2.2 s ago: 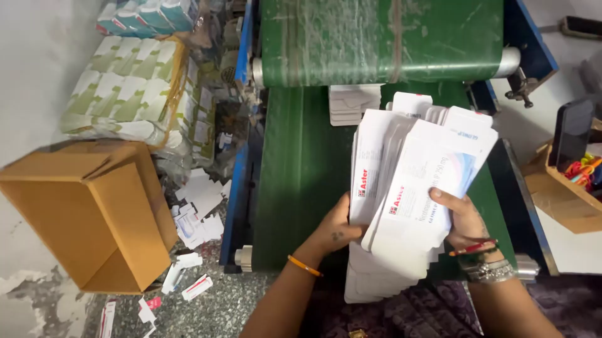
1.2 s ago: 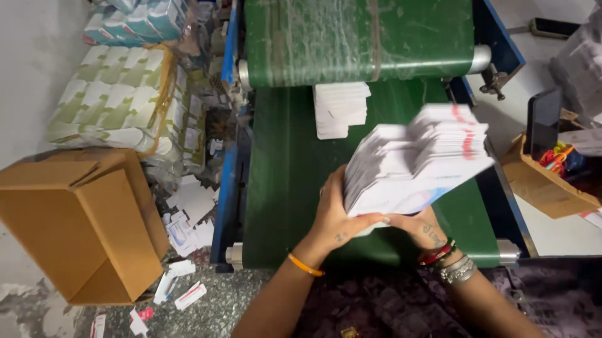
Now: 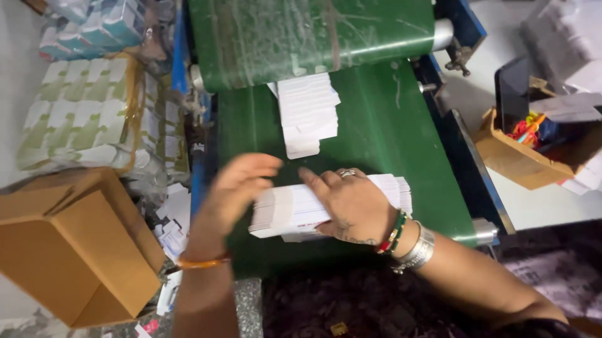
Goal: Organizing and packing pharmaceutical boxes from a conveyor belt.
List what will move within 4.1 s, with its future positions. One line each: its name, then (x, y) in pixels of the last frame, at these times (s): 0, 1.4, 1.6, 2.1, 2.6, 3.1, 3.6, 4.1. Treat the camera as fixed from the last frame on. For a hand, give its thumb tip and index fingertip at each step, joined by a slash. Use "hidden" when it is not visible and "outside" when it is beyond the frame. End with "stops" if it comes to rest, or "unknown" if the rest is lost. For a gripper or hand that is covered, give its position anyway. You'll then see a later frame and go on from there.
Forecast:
stack of flat white medicine cartons: (329, 207) (303, 199) (320, 189) (346, 173) (340, 180) (349, 174) (356, 176) (376, 165)
left hand: (263, 181)/(272, 160) (218, 214)/(228, 190) (272, 178)/(293, 156) (333, 203)/(322, 139) (335, 206)/(333, 143) (345, 201)/(345, 139) (350, 201)/(352, 140) (368, 185)/(375, 128)
right hand: (321, 232)/(305, 168) (352, 224)/(311, 185) (340, 215)/(302, 163) (423, 121)/(428, 84) (494, 114)/(496, 106) (544, 118)/(548, 120) (530, 139)/(533, 135) (523, 133)/(532, 129)

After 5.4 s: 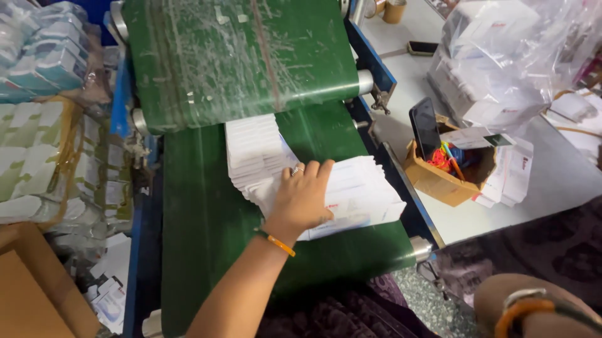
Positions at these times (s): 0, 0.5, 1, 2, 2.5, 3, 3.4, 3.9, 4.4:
stack of flat white medicine cartons: (334, 197) (338, 203) (329, 198) (324, 226) (314, 240) (336, 232) (345, 236) (325, 257) (527, 325)
left hand: (328, 218)/(330, 165) (328, 213)/(334, 171) (331, 211)/(329, 166) (257, 243)/(254, 236) (264, 264)/(259, 249) (343, 258)/(330, 199) (343, 268)/(327, 208) (307, 311)/(249, 266) (474, 313)/(508, 288)

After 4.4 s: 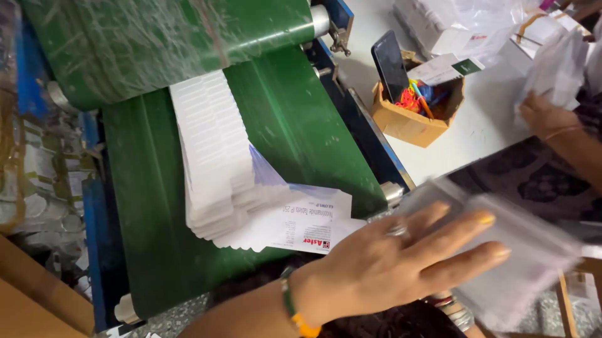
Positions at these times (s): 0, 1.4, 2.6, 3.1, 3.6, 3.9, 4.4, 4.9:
stack of flat white medicine cartons: (224, 169) (224, 169) (195, 157) (200, 166) (201, 178) (200, 180) (206, 184) (202, 184)
left hand: (441, 268)/(475, 244) (193, 265)/(166, 243) (171, 146)/(168, 130) (184, 176)/(168, 157) (185, 181)/(168, 163) (186, 185)/(169, 166) (192, 193)/(177, 175) (187, 198)/(167, 185)
right hand: (415, 229)/(420, 211) (303, 218)/(298, 197) (230, 126)/(216, 133) (230, 153)/(236, 134) (228, 163)/(236, 142) (229, 168)/(237, 145) (235, 178)/(243, 152) (237, 183)/(244, 158)

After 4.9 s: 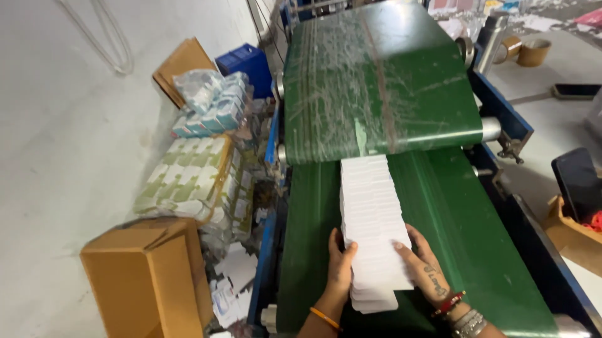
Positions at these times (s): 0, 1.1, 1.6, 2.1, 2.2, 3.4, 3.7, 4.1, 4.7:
stack of flat white medicine cartons: (374, 233) (377, 227) (378, 229) (379, 234) (380, 245) (378, 228) (380, 227) (383, 222) (396, 236)
left hand: (353, 242)/(337, 229) (353, 228)/(349, 215) (353, 232)/(346, 220) (354, 237)/(341, 221) (355, 226)/(346, 213) (353, 219)/(345, 212) (353, 221)/(345, 214) (343, 194)/(359, 193) (368, 184)/(365, 186)
right hand: (396, 244)/(404, 227) (399, 226)/(405, 214) (399, 228)/(405, 217) (400, 231)/(406, 221) (400, 226)/(404, 219) (399, 210)/(404, 206) (401, 214)/(404, 211) (400, 179)/(382, 187) (396, 177)/(392, 184)

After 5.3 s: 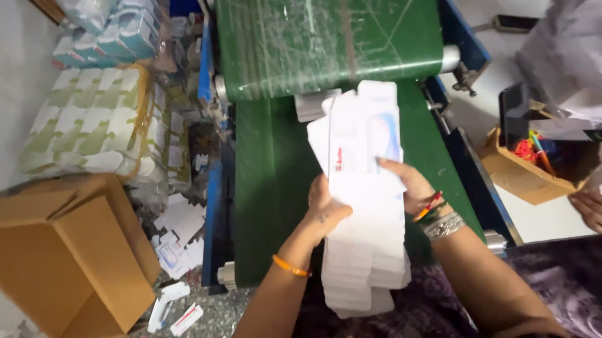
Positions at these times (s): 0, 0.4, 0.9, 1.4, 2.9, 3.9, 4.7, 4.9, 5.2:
stack of flat white medicine cartons: (363, 197) (362, 226) (360, 191) (344, 187) (333, 187) (338, 192) (327, 185) (323, 192) (320, 195)
thin red rubber band: hidden hidden hidden hidden hidden (356, 144) (390, 123) hidden hidden
left hand: (345, 206)/(330, 174) (345, 226)/(342, 202) (334, 225)/(290, 146) (330, 211)/(339, 148) (343, 208)/(342, 147) (350, 210)/(355, 147) (335, 193)/(358, 139) (348, 199)/(345, 136) (344, 176)/(337, 136)
right hand: (381, 164)/(362, 166) (385, 221)/(368, 219) (363, 231)/(357, 214) (309, 257)/(296, 249) (514, 158)/(516, 158) (367, 143)/(362, 143) (383, 148)/(379, 113) (360, 203)/(351, 160) (355, 209)/(338, 172)

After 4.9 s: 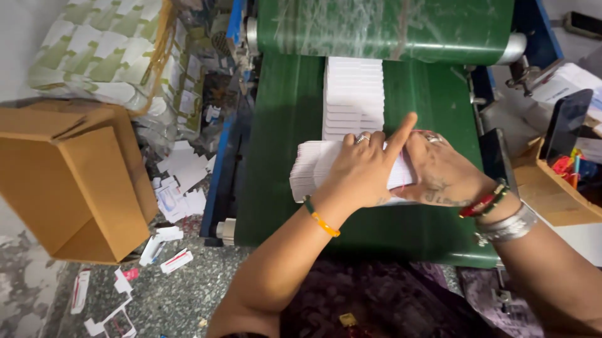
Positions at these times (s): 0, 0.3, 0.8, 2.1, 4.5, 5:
stack of flat white medicine cartons: (362, 171) (358, 173) (359, 175) (392, 192) outside outside
left hand: (387, 184)/(407, 112) (392, 159)/(397, 111) (290, 170)/(287, 167) (393, 218)/(387, 158) unknown
right hand: (401, 192)/(403, 142) (392, 197)/(385, 153) (380, 199)/(372, 141) (460, 197)/(451, 139) (601, 273)/outside (571, 270)/outside

